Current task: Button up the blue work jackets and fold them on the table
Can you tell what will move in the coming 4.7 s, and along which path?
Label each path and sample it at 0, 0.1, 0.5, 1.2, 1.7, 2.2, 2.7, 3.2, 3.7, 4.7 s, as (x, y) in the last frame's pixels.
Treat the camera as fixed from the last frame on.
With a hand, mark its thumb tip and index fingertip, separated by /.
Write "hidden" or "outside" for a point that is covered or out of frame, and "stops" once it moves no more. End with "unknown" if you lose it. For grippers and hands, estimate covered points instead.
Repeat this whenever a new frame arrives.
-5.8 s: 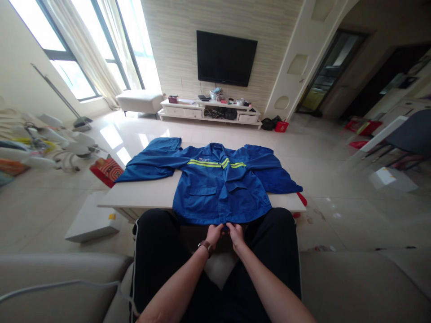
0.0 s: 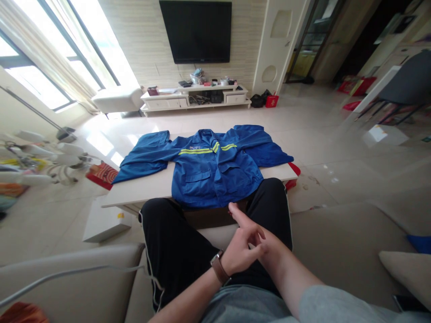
blue work jacket with yellow reflective stripes: (212, 166) (212, 166) (212, 166) (212, 162) (214, 160) (213, 161) (210, 163) (208, 163) (207, 163) (204, 158)
left hand: (268, 247)/(268, 243) (268, 244)/(267, 243) (267, 244)/(264, 241) (216, 190)/(212, 190) (219, 178)/(221, 180) (229, 194)/(233, 184) (226, 190)/(227, 191) (226, 190)/(227, 193) (227, 189)/(226, 192) (220, 176)/(220, 177)

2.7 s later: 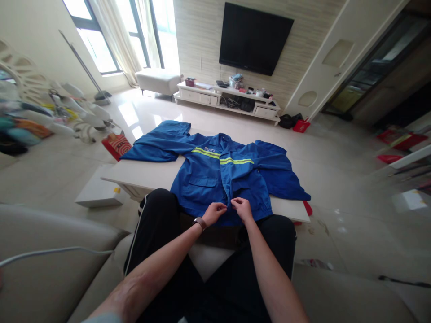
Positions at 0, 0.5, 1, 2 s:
left hand: (227, 209)/(228, 209) (227, 209)/(227, 211) (229, 209)/(227, 210) (226, 192)/(226, 192)
right hand: (231, 199)/(231, 202) (227, 203)/(229, 203) (228, 202)/(230, 201) (226, 188)/(224, 186)

